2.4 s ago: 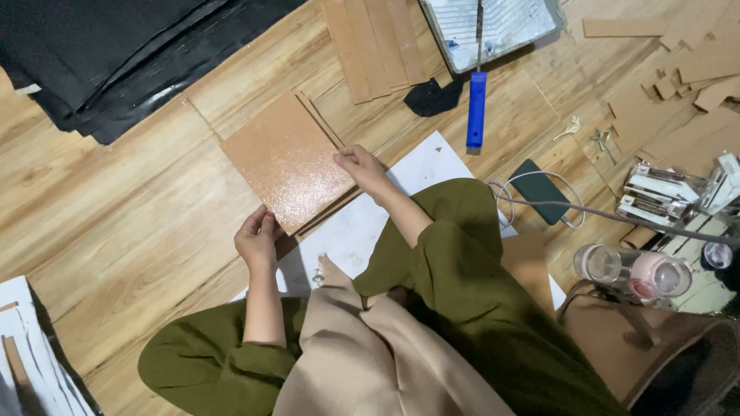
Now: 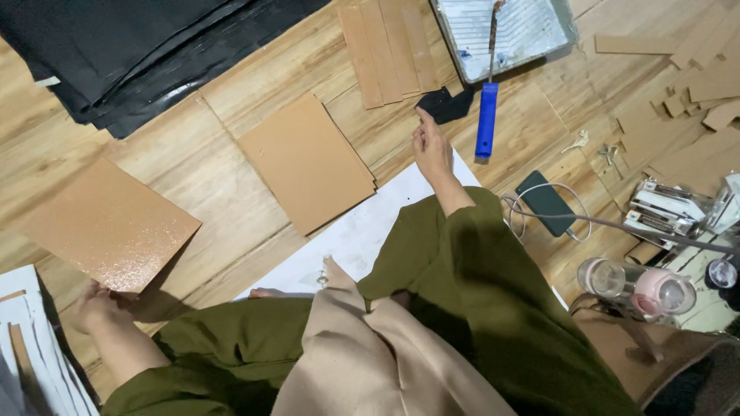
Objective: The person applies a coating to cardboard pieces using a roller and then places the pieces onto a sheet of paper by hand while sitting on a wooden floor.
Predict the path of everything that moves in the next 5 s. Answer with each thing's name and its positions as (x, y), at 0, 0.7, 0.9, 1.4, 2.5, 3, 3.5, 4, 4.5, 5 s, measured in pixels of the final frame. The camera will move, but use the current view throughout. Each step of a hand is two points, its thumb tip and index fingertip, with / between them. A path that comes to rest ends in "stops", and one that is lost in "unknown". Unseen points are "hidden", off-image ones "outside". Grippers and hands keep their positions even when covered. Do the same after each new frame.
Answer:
paint roller with blue handle: (491, 73) (491, 73) (491, 73) (491, 73) (491, 73) (494, 77) (522, 100) (485, 108) (393, 213) (385, 216)
left hand: (91, 302)/(96, 282) (253, 225)/(225, 209) (304, 228)/(271, 207) (306, 228)/(279, 206) (303, 226)/(274, 199) (317, 233)/(274, 199) (315, 231)/(275, 197) (309, 228)/(276, 202) (308, 229)/(277, 204) (304, 229)/(284, 211)
right hand: (419, 135)/(418, 109) (445, 128)/(449, 109) (408, 144)/(402, 135) (378, 169)/(370, 163) (379, 164)/(378, 141) (477, 131)/(505, 111) (540, 167)/(547, 134) (512, 181)/(518, 141) (455, 285)/(439, 249) (442, 282)/(430, 254)

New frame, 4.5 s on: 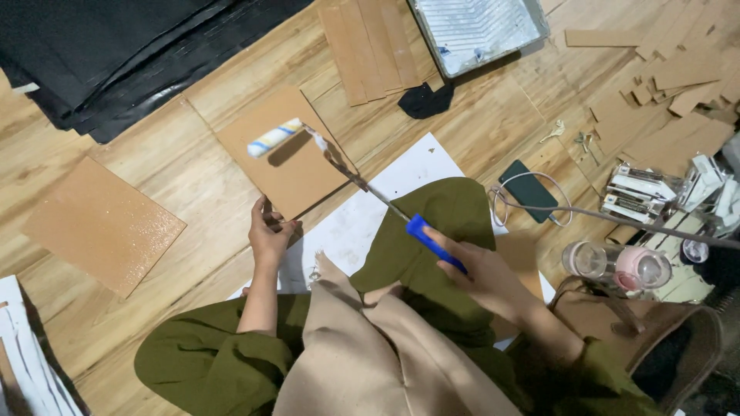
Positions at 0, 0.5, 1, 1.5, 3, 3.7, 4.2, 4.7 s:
paint roller with blue handle: (376, 194) (369, 201) (386, 220) (335, 180) (364, 186) (351, 183) (408, 81) outside
left hand: (295, 223)/(263, 199) (291, 223)/(269, 206) (285, 226)/(272, 211) (268, 221)/(261, 209) (290, 220)/(289, 224) (301, 209)/(317, 207) (302, 210)/(318, 208) (293, 216)/(309, 212)
right hand: (440, 263)/(423, 229) (428, 263)/(416, 238) (458, 288)/(435, 254) (402, 246)/(391, 219) (430, 254)/(413, 219) (418, 249)/(404, 212) (428, 141)/(438, 98) outside

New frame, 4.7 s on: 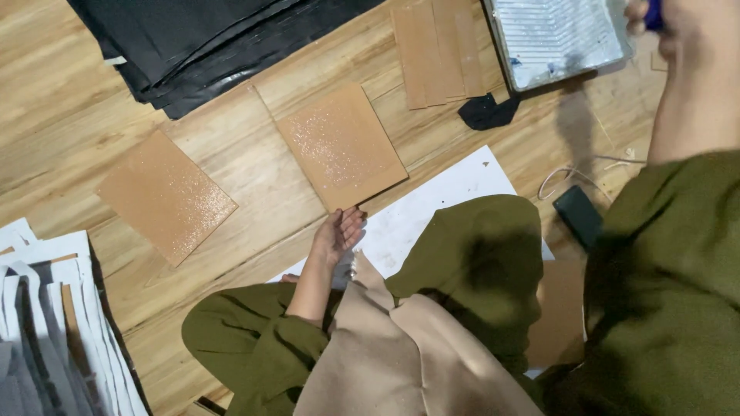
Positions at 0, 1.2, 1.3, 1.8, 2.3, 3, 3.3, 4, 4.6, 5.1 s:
paint roller with blue handle: (653, 14) (396, 205) (415, 236) (358, 194) (394, 239) (395, 164) (425, 212) (453, 249) (460, 254) (383, 160)
left hand: (340, 211)/(355, 208) (301, 209)/(311, 203) (277, 214)/(278, 200) (258, 216)/(258, 207) (260, 212)/(258, 201) (339, 214)/(348, 215) (336, 213)/(341, 211) (335, 212)/(338, 210) (331, 211)/(336, 210) (332, 211)/(342, 209)
right hand: outside (461, 283)/(457, 259) (504, 322)/(486, 277) (441, 263)/(420, 224) (486, 326)/(468, 278) (462, 238)/(448, 197) (503, 302)/(487, 252) (540, 347)/(525, 290) (560, 365)/(537, 302) (457, 231)/(439, 193)

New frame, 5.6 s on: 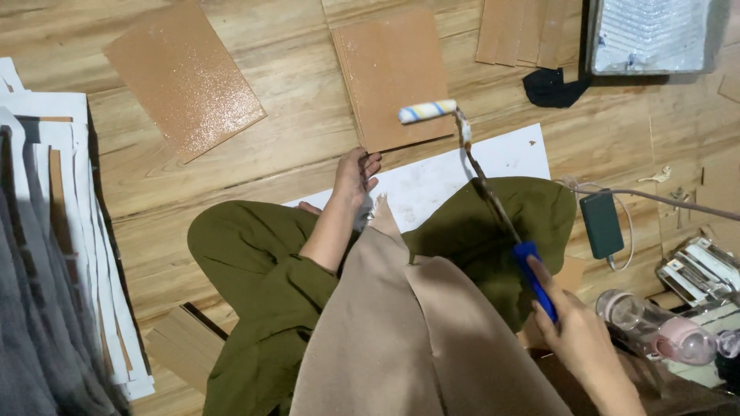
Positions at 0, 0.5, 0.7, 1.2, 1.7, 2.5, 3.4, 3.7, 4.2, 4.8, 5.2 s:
tan cardboard sheet: (185, 80) (185, 80) (185, 80) (185, 80) (185, 80) (185, 80) (128, 53) (119, 36) stops
tan cardboard sheet: (393, 81) (393, 81) (393, 81) (393, 81) (397, 81) (394, 91) (362, 69) (220, 97) (143, 188) stops
paint roller with blue handle: (494, 199) (550, 65) (621, 58) (595, 73) (595, 73) (595, 73) (595, 73) (595, 73) (602, 51) (651, 69) (653, 114)
left hand: (364, 151)/(371, 153) (359, 146)/(347, 137) (361, 148)/(351, 138) (366, 150)/(362, 139) (366, 151)/(360, 139) (362, 155)/(359, 142) (169, 51)/(169, 63) (192, 141)/(195, 145) (106, 248)/(92, 236) (342, 139)/(334, 119) (362, 146)/(348, 128)
right hand: (536, 307)/(530, 263) (526, 143)/(550, 122) (579, 114)/(615, 98) (519, 114)/(527, 90) (445, 137)/(449, 130) (464, 137)/(456, 131) (422, 127)/(425, 119) (302, 135)/(303, 127) (555, 101)/(621, 88) (645, 146)/(670, 115) (656, 197)/(690, 186)

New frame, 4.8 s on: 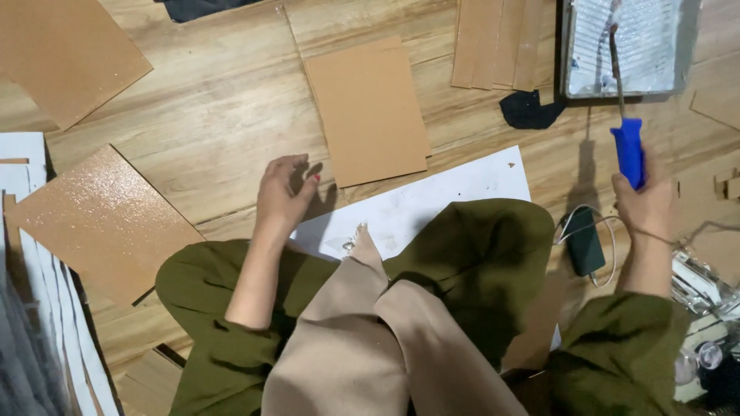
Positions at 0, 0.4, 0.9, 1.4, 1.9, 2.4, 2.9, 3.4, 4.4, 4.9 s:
paint roller with blue handle: (621, 102) (625, 146) (461, 231) (428, 192) (399, 154) (443, 234) (484, 243) (465, 208) (482, 265) (448, 231)
left hand: (313, 178)/(305, 156) (337, 178)/(323, 159) (351, 183)/(342, 179) (347, 191)/(344, 179) (301, 165)/(294, 153) (303, 157)/(295, 144) (338, 179)/(340, 187) (345, 195)/(346, 202) (346, 192)/(349, 201) (346, 201)/(349, 204)
right hand: (618, 174)/(642, 143) (631, 226)/(662, 216) (517, 341)/(515, 295) (483, 285)/(474, 242) (463, 247)/(447, 208) (534, 349)/(497, 292) (545, 360)/(533, 304) (523, 320)/(511, 271) (542, 385)/(534, 331) (494, 344)/(503, 296)

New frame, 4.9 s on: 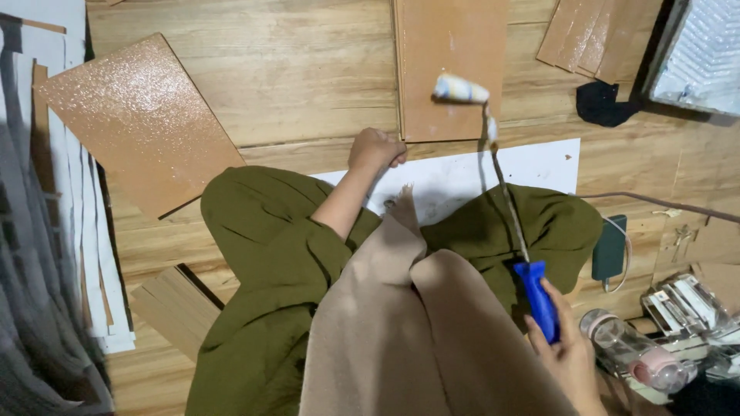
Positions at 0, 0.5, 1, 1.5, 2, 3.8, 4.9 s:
paint roller with blue handle: (509, 208) (451, 153) (466, 146) (495, 192) (471, 130) (594, 127) (699, 138)
left hand: (398, 156)/(403, 160) (460, 173)/(476, 163) (458, 163)/(466, 153) (404, 162)/(404, 158) (405, 145)/(406, 146) (259, 110)/(245, 110) (310, 78)/(299, 63)
right hand: (526, 326)/(546, 282) (469, 277)/(489, 251) (463, 191)/(478, 148) (511, 243)/(506, 203) (491, 183)/(475, 134) (578, 151)/(614, 115) (702, 179)/(696, 145)

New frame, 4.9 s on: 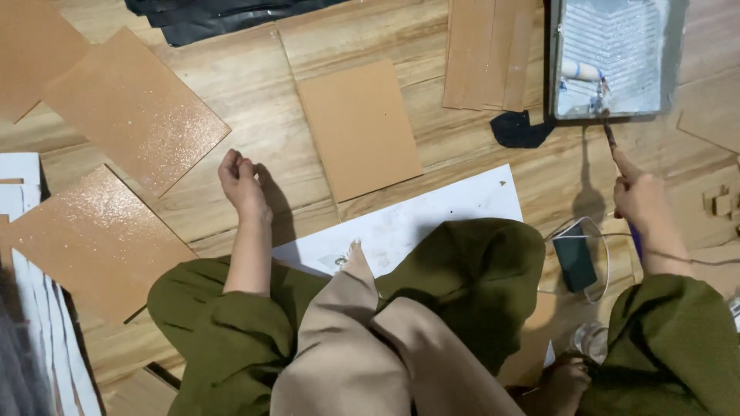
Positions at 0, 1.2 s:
paint roller with blue handle: (613, 144) (420, 236)
left hand: (248, 163)/(236, 153) (293, 166)/(289, 153)
right hand: (627, 182)/(613, 151) (442, 293)/(425, 252)

